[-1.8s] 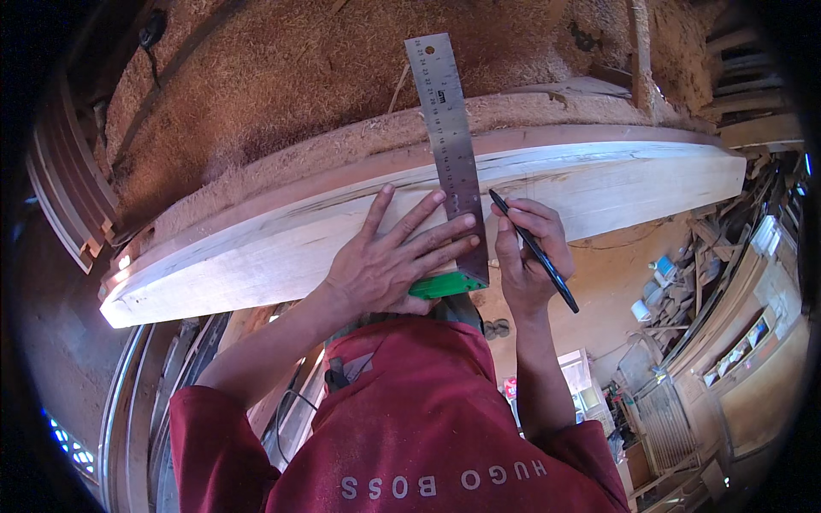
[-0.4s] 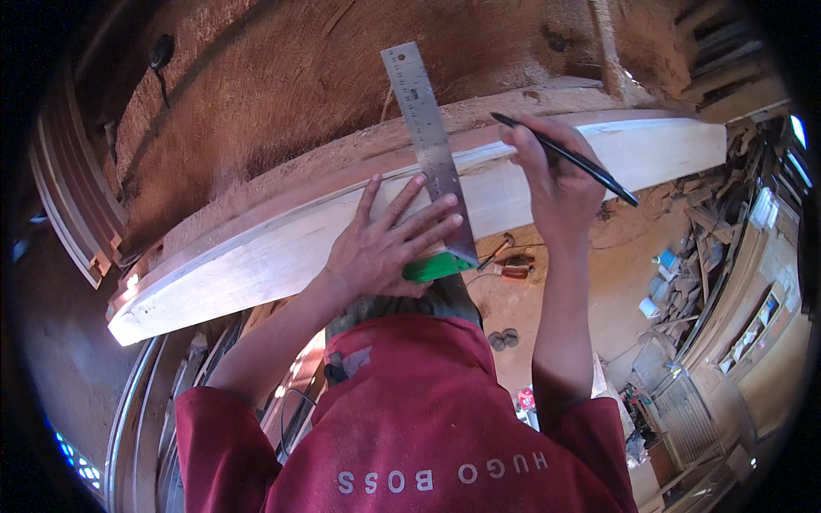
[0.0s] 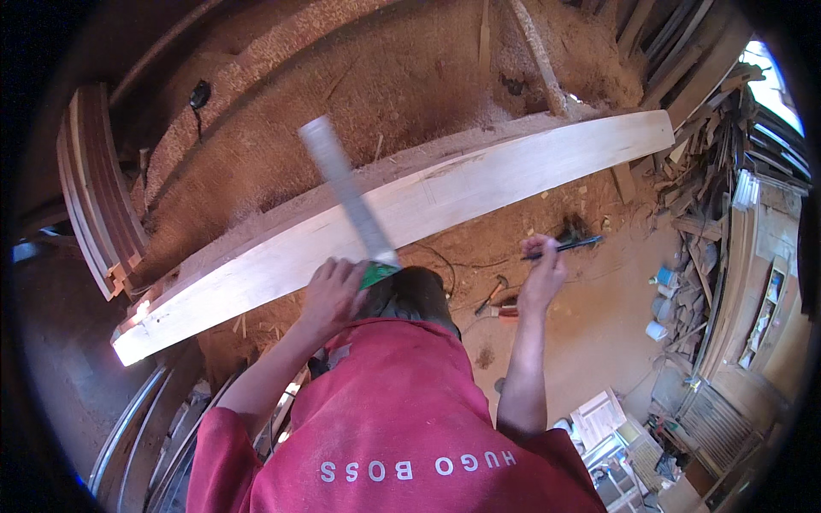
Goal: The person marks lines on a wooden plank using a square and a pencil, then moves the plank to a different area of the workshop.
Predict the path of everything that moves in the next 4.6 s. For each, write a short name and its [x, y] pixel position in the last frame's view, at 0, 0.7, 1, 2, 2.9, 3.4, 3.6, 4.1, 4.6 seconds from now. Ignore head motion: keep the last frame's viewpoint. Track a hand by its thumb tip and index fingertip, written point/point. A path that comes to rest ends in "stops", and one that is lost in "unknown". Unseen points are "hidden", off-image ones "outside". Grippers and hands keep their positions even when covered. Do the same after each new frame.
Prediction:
steel try square with green handle: [355, 209] [290, 242] [293, 236] [307, 228] [310, 228] [310, 227] [310, 227] [309, 226] [304, 231]
black pen: [562, 248] [337, 284] [346, 285] [342, 258] [337, 260] [335, 261] [330, 264] [318, 196] [337, 257]
left hand: [367, 297]/[369, 261] [289, 328]/[293, 291] [282, 331]/[296, 279] [293, 338]/[314, 279] [296, 339]/[315, 280] unknown
right hand: [547, 240]/[537, 237] [318, 295]/[323, 299] [321, 289]/[332, 297] [326, 246]/[329, 240] [321, 250]/[325, 242] [319, 251]/[320, 243] [318, 253]/[317, 245] [298, 201]/[297, 196] [320, 246]/[324, 240]

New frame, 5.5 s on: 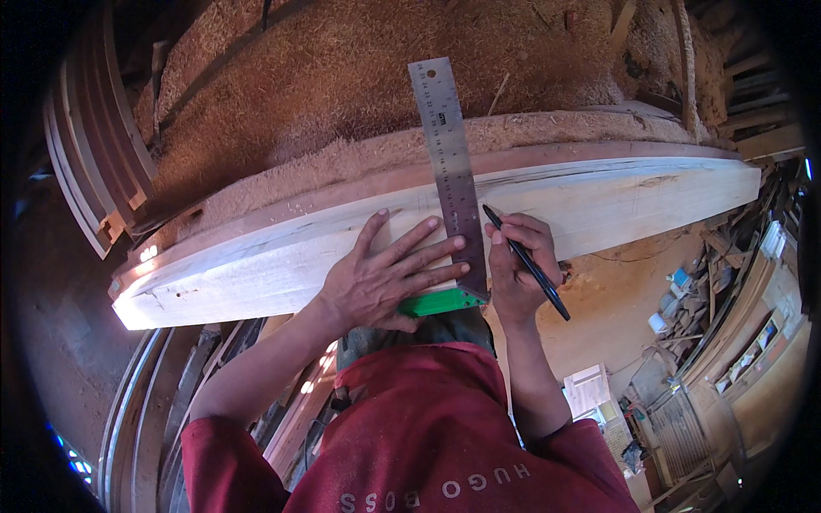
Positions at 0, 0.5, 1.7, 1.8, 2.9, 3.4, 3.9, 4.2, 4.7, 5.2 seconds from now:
steel try square with green handle: [457, 189] [458, 188] [408, 199] [411, 198] hidden hidden [411, 197] [418, 196] hidden hidden
black pen: [527, 262] [521, 261] [484, 282] [483, 281] [469, 275] [466, 302] [517, 204] [505, 270] [484, 272] [481, 270]
left hand: [407, 339]/[464, 269] [406, 337]/[465, 269] [370, 340]/[416, 278] [371, 341]/[419, 279] unknown
right hand: [492, 233]/[504, 228] [490, 233]/[500, 227] [455, 252]/[465, 245] [452, 251]/[461, 244] [441, 246]/[448, 238] [444, 272]/[447, 267] [465, 178]/[471, 166] [475, 240]/[486, 228] [453, 242]/[464, 235] [450, 239]/[459, 232]

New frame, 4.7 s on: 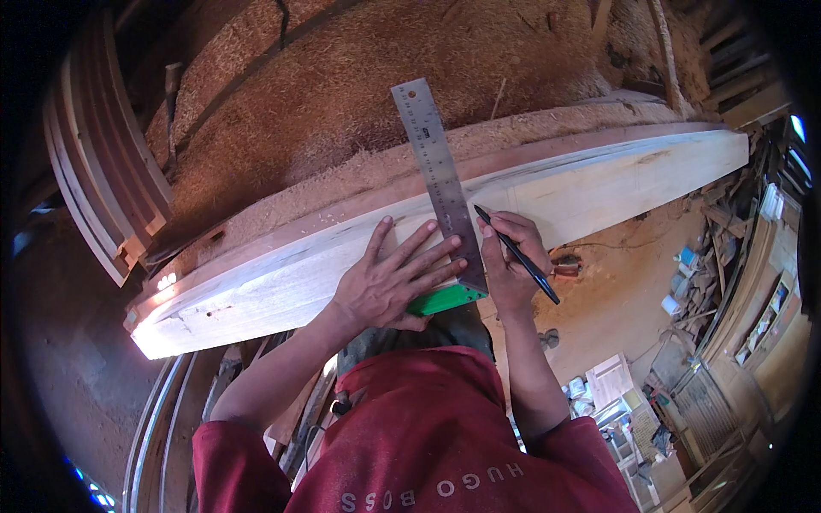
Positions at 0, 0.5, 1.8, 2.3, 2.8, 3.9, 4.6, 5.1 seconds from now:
steel try square with green handle: hidden hidden [439, 198] [360, 268] [292, 372] [189, 366] [157, 310] [169, 305]
black pen: [517, 254] [514, 252] [593, 183] [597, 201] [460, 227] [226, 191] [164, 292] [154, 305]
right hand: [486, 230]/[495, 222] [483, 228]/[490, 220] [556, 164]/[559, 152] [575, 201]/[575, 190] [428, 238]/[426, 228] [208, 214]/[225, 188] [167, 301]/[169, 291] [158, 313]/[158, 310]

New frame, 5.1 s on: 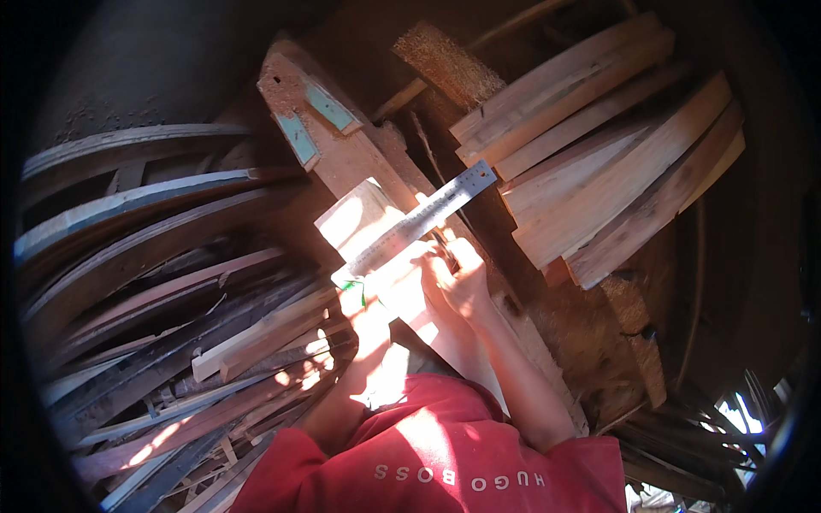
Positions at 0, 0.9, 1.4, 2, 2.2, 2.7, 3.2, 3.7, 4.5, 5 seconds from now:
black pen: [445, 248] [421, 224] [421, 225] [439, 223] [493, 198] [488, 226] [493, 229] [434, 224] [423, 229] [444, 225]
left hand: [366, 281]/[367, 285] [352, 283]/[366, 289] [355, 290]/[370, 294] [357, 285]/[355, 277] [362, 280]/[358, 275] [362, 293]/[358, 289] [361, 283]/[357, 278] [364, 291]/[359, 287] [351, 283]/[347, 287] [357, 292]/[355, 282]
right hand: [434, 257]/[438, 256] [410, 236]/[417, 236] [411, 233]/[416, 231] [436, 226]/[440, 223] [475, 191]/[469, 194] [474, 217]/[466, 227] [477, 223]/[471, 227] [414, 227]/[418, 228] [410, 233]/[417, 237] [431, 220]/[438, 218]

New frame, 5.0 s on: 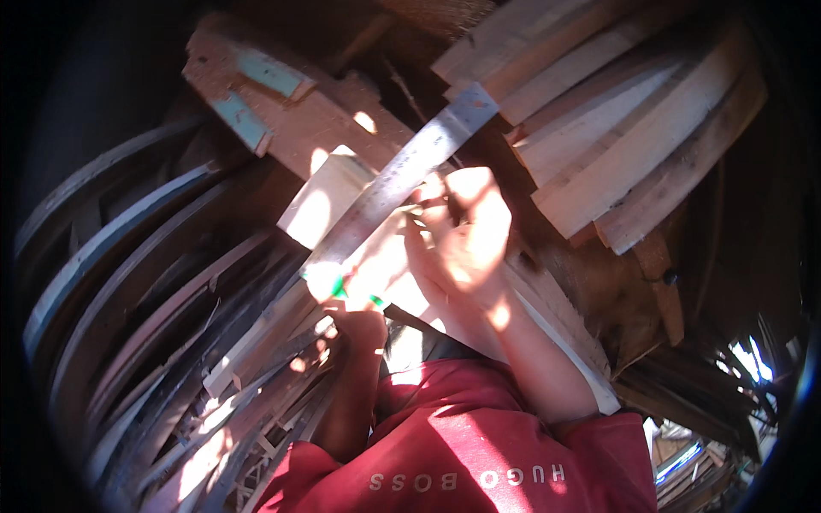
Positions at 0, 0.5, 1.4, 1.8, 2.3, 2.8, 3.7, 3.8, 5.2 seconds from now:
steel try square with green handle: [387, 190] [376, 188] [382, 198] [433, 232] [430, 234] [418, 223] [421, 221] [420, 222] [415, 237]
black pen: [443, 203] [330, 208] [477, 108] [486, 251] [475, 254] [465, 246] [468, 246] [469, 245] [431, 236]
left hand: [351, 282]/[346, 270] [353, 256]/[346, 249] [362, 267]/[352, 258] [397, 299]/[387, 289] [403, 305]/[394, 295] [389, 304]/[378, 291] [397, 304]/[384, 293] [402, 306]/[389, 294] [394, 296]/[385, 290]
right hand: [424, 199]/[433, 194] [319, 229]/[324, 224] [450, 152]/[449, 155] [476, 257]/[475, 249] [464, 262]/[466, 255] [447, 253]/[461, 255] unknown

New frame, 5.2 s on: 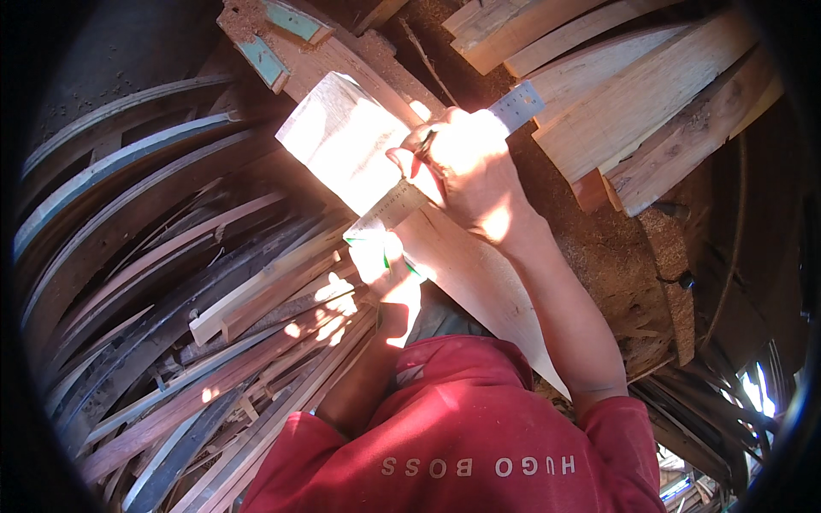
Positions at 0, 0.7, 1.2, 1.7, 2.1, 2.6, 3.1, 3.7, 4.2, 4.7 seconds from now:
steel try square with green handle: [417, 183] [436, 176] [435, 173] [435, 175] [423, 185] [434, 180] [434, 173] [531, 373] [501, 412] [442, 408]
black pen: [421, 153] [477, 188] [470, 186] [517, 146] [438, 138] [462, 131] [531, 120] [566, 426] [478, 421] hidden
left hand: [388, 242]/[380, 235] [404, 255]/[399, 245] [407, 252]/[395, 248] [404, 255]/[391, 243] [394, 243]/[379, 235] [404, 242]/[392, 240] [406, 234]/[395, 225] [469, 391]/[470, 369] [528, 429]/[532, 415] [598, 367]/[599, 350]
right hand: [409, 151]/[414, 147] [468, 197]/[469, 196] [459, 194]/[465, 189] [489, 144]/[494, 157] [412, 155]/[434, 148] [438, 141]/[451, 139] [488, 131]/[505, 135] [555, 423]/[580, 419] [475, 420]/[481, 414] [448, 405]/[445, 401]

